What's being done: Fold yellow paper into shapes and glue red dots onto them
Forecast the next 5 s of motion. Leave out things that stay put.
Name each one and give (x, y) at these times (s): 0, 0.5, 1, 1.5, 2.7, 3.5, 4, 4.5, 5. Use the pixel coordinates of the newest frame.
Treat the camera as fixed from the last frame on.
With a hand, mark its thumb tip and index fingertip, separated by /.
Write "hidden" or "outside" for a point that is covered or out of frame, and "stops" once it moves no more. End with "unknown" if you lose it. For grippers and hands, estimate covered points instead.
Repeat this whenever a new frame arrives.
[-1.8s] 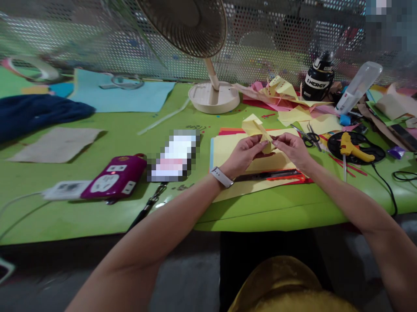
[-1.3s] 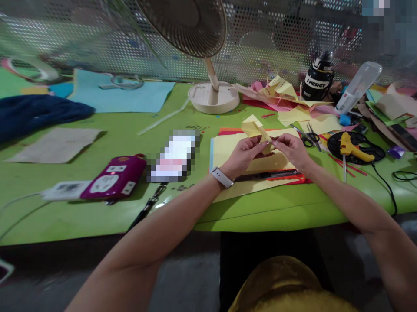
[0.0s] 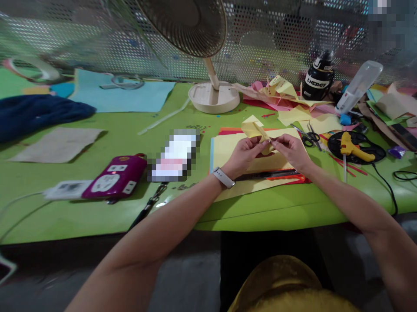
left hand: (273, 142)/(273, 143) (273, 141)/(273, 143) (273, 141)/(273, 143) (270, 141)/(271, 139) (270, 142)/(269, 142) (277, 146)/(273, 153) (276, 148)/(273, 148) (279, 150)/(272, 157) (277, 147)/(274, 157)
right hand: (268, 142)/(273, 146) (268, 142)/(273, 146) (268, 142)/(272, 146) (269, 139)/(273, 145) (266, 148)/(269, 152) (269, 139)/(275, 148) (269, 139)/(281, 151) (268, 139)/(277, 147) (269, 140)/(275, 146)

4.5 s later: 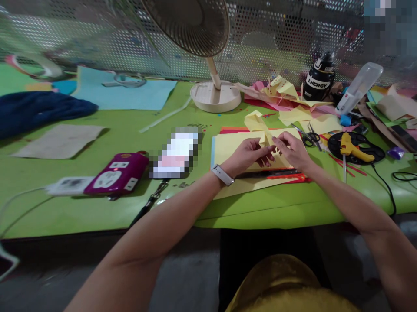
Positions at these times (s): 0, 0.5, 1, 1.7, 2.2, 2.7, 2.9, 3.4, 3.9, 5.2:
folded yellow paper strip: (262, 129) (266, 129) (266, 128) (264, 130) (264, 131) (265, 130) (265, 129) (266, 129) (266, 129) (273, 129)
left hand: (280, 149)/(272, 156) (278, 146)/(275, 156) (277, 146)/(275, 156) (279, 150)/(275, 156) (280, 152)/(274, 156) (278, 152)/(275, 154) (278, 152)/(275, 155) (278, 151)/(278, 155) (278, 151)/(278, 155) (258, 125)/(265, 132)
right hand: (269, 138)/(278, 147) (270, 139)/(275, 146) (270, 139)/(275, 145) (269, 140)/(277, 146) (268, 140)/(277, 147) (270, 138)/(277, 146) (270, 138)/(278, 145) (271, 138)/(277, 144) (270, 138)/(276, 144) (277, 132)/(282, 139)

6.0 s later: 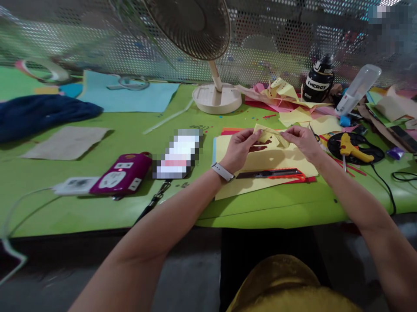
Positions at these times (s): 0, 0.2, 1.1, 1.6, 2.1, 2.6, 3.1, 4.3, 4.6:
folded yellow paper strip: (270, 136) (271, 137) (271, 132) (273, 128) (274, 130) (271, 139) (265, 135) (270, 132) (273, 136)
yellow hot glue gun: (351, 149) (351, 149) (351, 149) (351, 149) (351, 149) (351, 149) (351, 149) (347, 147) (368, 137)
black round perforated stand: (349, 147) (349, 147) (349, 147) (349, 147) (349, 147) (349, 147) (349, 147) (349, 147) (363, 135)
left hand: (264, 131)/(263, 134) (269, 138)/(265, 132) (263, 130)/(259, 131) (257, 135)/(261, 128) (253, 139)/(252, 134) (259, 147)/(258, 147) (262, 134)/(262, 142) (268, 137)/(265, 128) (271, 139)/(270, 133)
right hand: (277, 134)/(283, 137) (279, 131)/(283, 136) (287, 129)/(283, 122) (291, 125)/(288, 125) (299, 125)/(291, 125) (281, 139)/(280, 139) (272, 145)/(272, 136) (353, 157)/(353, 141) (365, 148)/(370, 137)

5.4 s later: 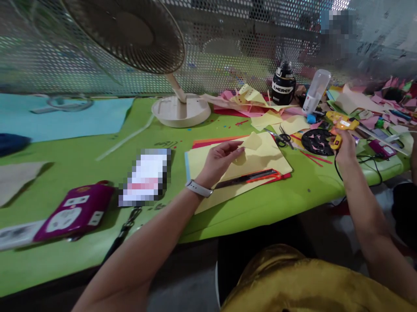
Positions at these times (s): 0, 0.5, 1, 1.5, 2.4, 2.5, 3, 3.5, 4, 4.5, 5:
folded yellow paper strip: (248, 145) (250, 144) (253, 145) (252, 142) (248, 142) (246, 142) (239, 142) stops
yellow hot glue gun: (341, 123) (279, 117) (283, 116) (282, 118) (286, 115) (282, 117) (267, 143) (264, 143) stops
left hand: (245, 149)/(243, 143) (247, 150)/(245, 145) (248, 151)/(247, 147) (238, 141)/(239, 142) (234, 138)/(233, 149) (233, 137)/(231, 149) (228, 134)/(226, 150) (230, 136)/(227, 151) stops
right hand: (333, 129)/(329, 129) (265, 128)/(272, 128) (263, 132)/(272, 129) (265, 132)/(274, 128) (272, 124)/(278, 125) (270, 127)/(276, 125) (258, 152)/(261, 144) (256, 153)/(262, 148) stops

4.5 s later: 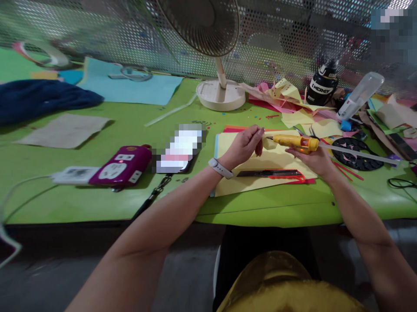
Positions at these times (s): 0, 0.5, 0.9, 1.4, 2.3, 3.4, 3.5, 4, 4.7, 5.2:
folded yellow paper strip: (271, 139) (271, 138) (271, 138) (271, 139) (274, 139) (258, 119) (260, 119) (266, 134) stops
yellow hot glue gun: (296, 142) (296, 142) (296, 142) (299, 142) (354, 151) hidden hidden (354, 143) stops
metal tweezers: hidden hidden hidden hidden (315, 140) (315, 140) (315, 141) (313, 138) (313, 120) (277, 105)
left hand: (267, 129)/(259, 143) (267, 129)/(259, 144) (267, 129)/(259, 143) (267, 129)/(259, 143) (264, 130)/(258, 143) (243, 114)/(240, 127) (245, 115)/(240, 129) (258, 125)/(253, 138) stops
right hand: (284, 152)/(292, 145) (284, 152)/(291, 145) (285, 152)/(292, 145) (287, 149)/(294, 145) (346, 157)/(354, 147) (317, 140)/(314, 139) (319, 145)/(316, 142) (314, 139)/(316, 142) (313, 114)/(310, 108) (274, 97)/(275, 108)

